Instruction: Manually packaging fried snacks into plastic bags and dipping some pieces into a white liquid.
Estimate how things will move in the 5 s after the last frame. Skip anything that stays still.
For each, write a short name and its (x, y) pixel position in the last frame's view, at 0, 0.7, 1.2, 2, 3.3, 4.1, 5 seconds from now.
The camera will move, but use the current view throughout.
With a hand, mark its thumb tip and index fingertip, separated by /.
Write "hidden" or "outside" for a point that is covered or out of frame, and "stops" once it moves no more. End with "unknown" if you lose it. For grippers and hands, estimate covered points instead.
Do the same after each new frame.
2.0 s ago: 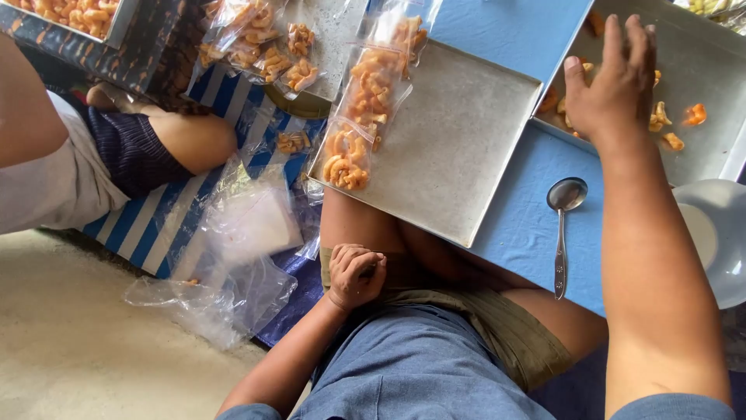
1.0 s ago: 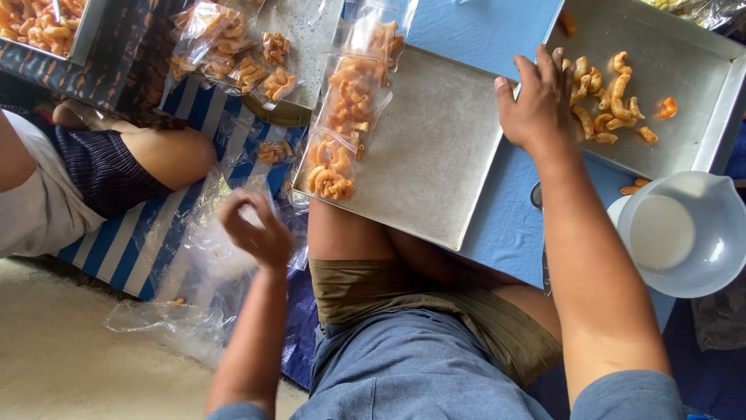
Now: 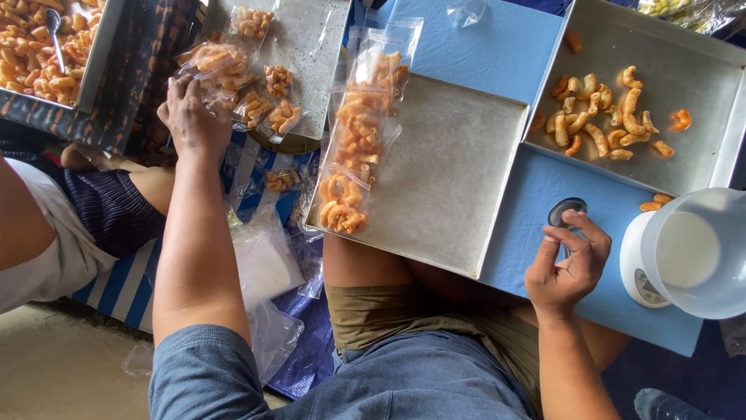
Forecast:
small clear bag of fried snacks: (217, 65) (401, 34) outside (716, 253) (731, 263) (660, 245) (600, 135)
left hand: (215, 103)/(197, 79) outside/(343, 1) outside (677, 216)/(691, 237) (730, 227)/(736, 234) (611, 166)/(650, 127) (581, 139)/(566, 125)
right hand: (558, 232)/(550, 228) (555, 314)/(537, 322) (571, 354)/(557, 351) (566, 337)/(560, 332) (571, 338)/(563, 336) (615, 242)/(591, 230) (585, 142)/(586, 133)

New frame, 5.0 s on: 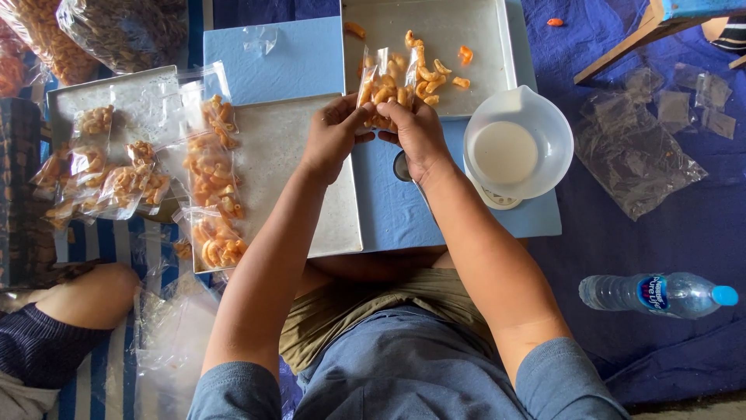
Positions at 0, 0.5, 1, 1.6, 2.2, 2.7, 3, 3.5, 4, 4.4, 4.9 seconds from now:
small clear bag of fried snacks: (386, 93) (393, 87) (396, 95) (399, 103) (393, 107) (392, 109) (391, 110) (397, 110) (438, 105) (536, 118) (530, 121)
left hand: (376, 102)/(370, 96) (385, 106)/(379, 102) (389, 111)/(383, 103) (392, 105)/(388, 105) (389, 111)/(383, 109) (387, 114)/(384, 116) (380, 106)/(372, 125) (383, 112)/(382, 95) (405, 122)/(400, 93) (352, 171)/(349, 146) (340, 339)/(345, 339)
right hand: (374, 103)/(385, 96) (381, 105)/(392, 95) (382, 93)/(395, 95) (387, 84)/(392, 97) (390, 94)/(393, 112) (404, 81)/(390, 101) (405, 81)/(394, 93) (383, 93)/(388, 105) (470, 89)/(459, 82) (574, 90)/(564, 86) (617, 216)/(635, 219)

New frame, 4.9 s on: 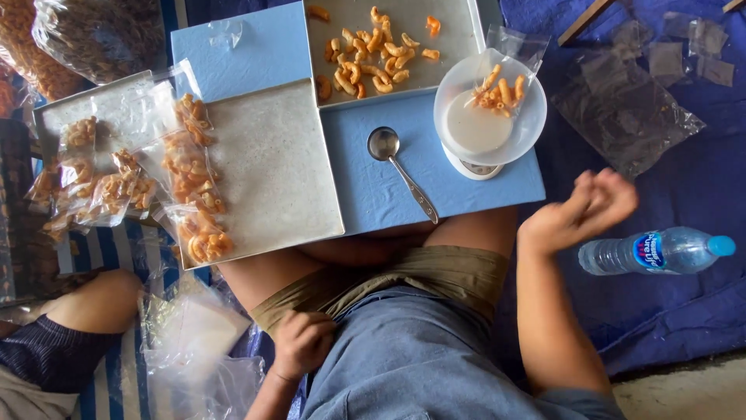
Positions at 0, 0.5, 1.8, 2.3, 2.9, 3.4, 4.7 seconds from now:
small clear bag of fried snacks: (499, 89) (499, 89) (499, 78) (310, 236) (243, 237) (217, 244) (205, 250)
left hand: (329, 326)/(334, 326) (329, 319)/(335, 316) (333, 319)/(337, 318) (314, 267)/(266, 224) (205, 251)/(152, 228) (189, 253)/(157, 243) (116, 206)/(116, 205)
right hand: (589, 178)/(607, 180) (453, 233)/(447, 231) (527, 61)/(528, 62) (320, 218)/(317, 212) (256, 225)/(254, 223) (215, 250)/(215, 232) (362, 258)/(356, 253)

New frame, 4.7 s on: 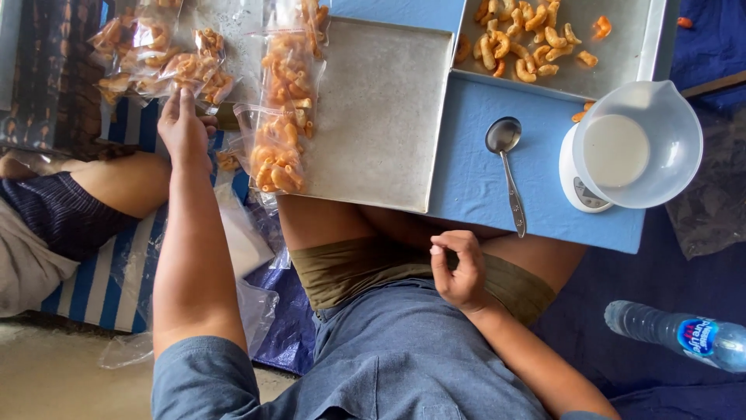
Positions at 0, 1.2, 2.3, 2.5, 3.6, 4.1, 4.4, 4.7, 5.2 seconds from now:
small clear bag of fried snacks: (190, 71) (621, 126) (583, 127) (583, 127) (576, 118) (542, 157) (514, 136) (508, 92) (487, 67)
left hand: (183, 91)/(179, 89) (651, 126)/(654, 121) (423, 263)/(425, 265) (433, 276)/(436, 277) (615, 111)/(601, 114) (622, 115)/(615, 117) (599, 76)/(580, 82) (531, 98)/(525, 85) (516, 83)/(503, 69)
right hand: (436, 245)/(433, 238) (513, 278)/(511, 266) (506, 271)/(504, 262) (508, 271)/(504, 263) (511, 272)/(507, 265) (574, 221)/(646, 180) (549, 145)/(563, 126) (545, 96)/(533, 98) (528, 87)/(514, 103)

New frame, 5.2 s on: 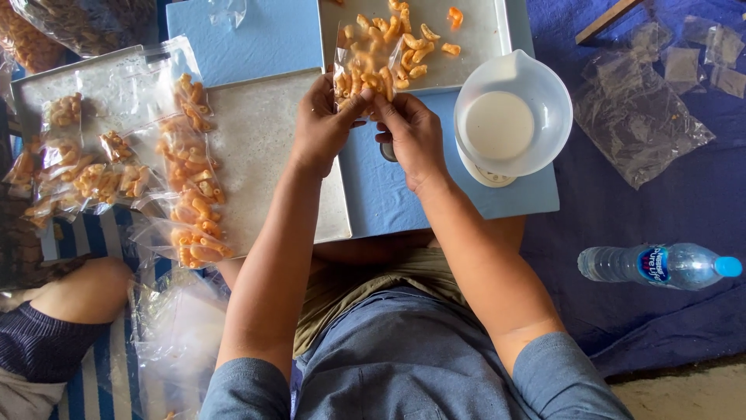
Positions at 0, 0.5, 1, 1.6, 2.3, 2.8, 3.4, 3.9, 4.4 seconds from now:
small clear bag of fried snacks: (364, 79) (363, 73) (362, 77) (370, 76) (365, 81) (369, 91) (369, 98) (369, 101) (363, 105)
left hand: (370, 94)/(360, 84) (370, 77)/(364, 74) (365, 93)/(366, 78) (376, 82)/(372, 77) (367, 76)/(363, 72) (378, 84)/(373, 75) (389, 91)/(380, 86) (380, 88)/(371, 94) (368, 76)/(366, 79)
right hand: (376, 96)/(377, 111) (382, 92)/(376, 90) (378, 101)/(373, 100) (384, 97)/(377, 90) (381, 91)/(374, 101) (393, 78)/(377, 92) (385, 83)/(385, 97) (380, 83)/(377, 98) (368, 89)/(370, 98)

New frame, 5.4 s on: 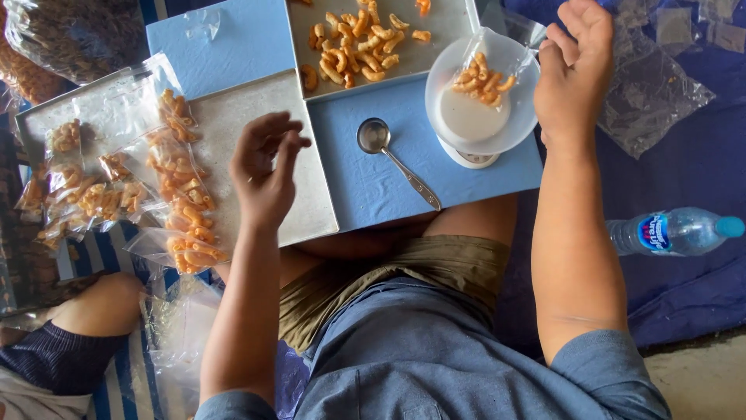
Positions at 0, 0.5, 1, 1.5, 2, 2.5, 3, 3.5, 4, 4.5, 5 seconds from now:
small clear bag of fried snacks: (484, 78) (484, 78) (484, 78) (484, 78) (490, 74) (326, 132) (220, 104) (215, 96) stops
small clear bag of fried snacks: (99, 202) (99, 202) (99, 202) (99, 202) (99, 202) (99, 202) (99, 202) (99, 202) (99, 202) (93, 199) (145, 140)
left hand: (295, 135)/(289, 118) (332, 315)/(331, 316) (323, 309)/(328, 306) (324, 308)/(327, 305) (327, 310)/(326, 308) (321, 311)/(324, 307) (315, 317)/(316, 311) (234, 311)/(248, 321) (96, 226)/(86, 231) (84, 206)/(79, 205) (132, 165)/(135, 157)
right hand: (559, 46)/(570, 4) (620, 176)/(633, 172) (531, 208)/(545, 194) (618, 130)/(631, 119) (539, 39)/(543, 38) (325, 65)/(334, 62) (207, 66)/(219, 79) (252, 96)/(240, 67) (389, 203)/(383, 206) (375, 216)/(366, 220) (360, 221)/(352, 222)

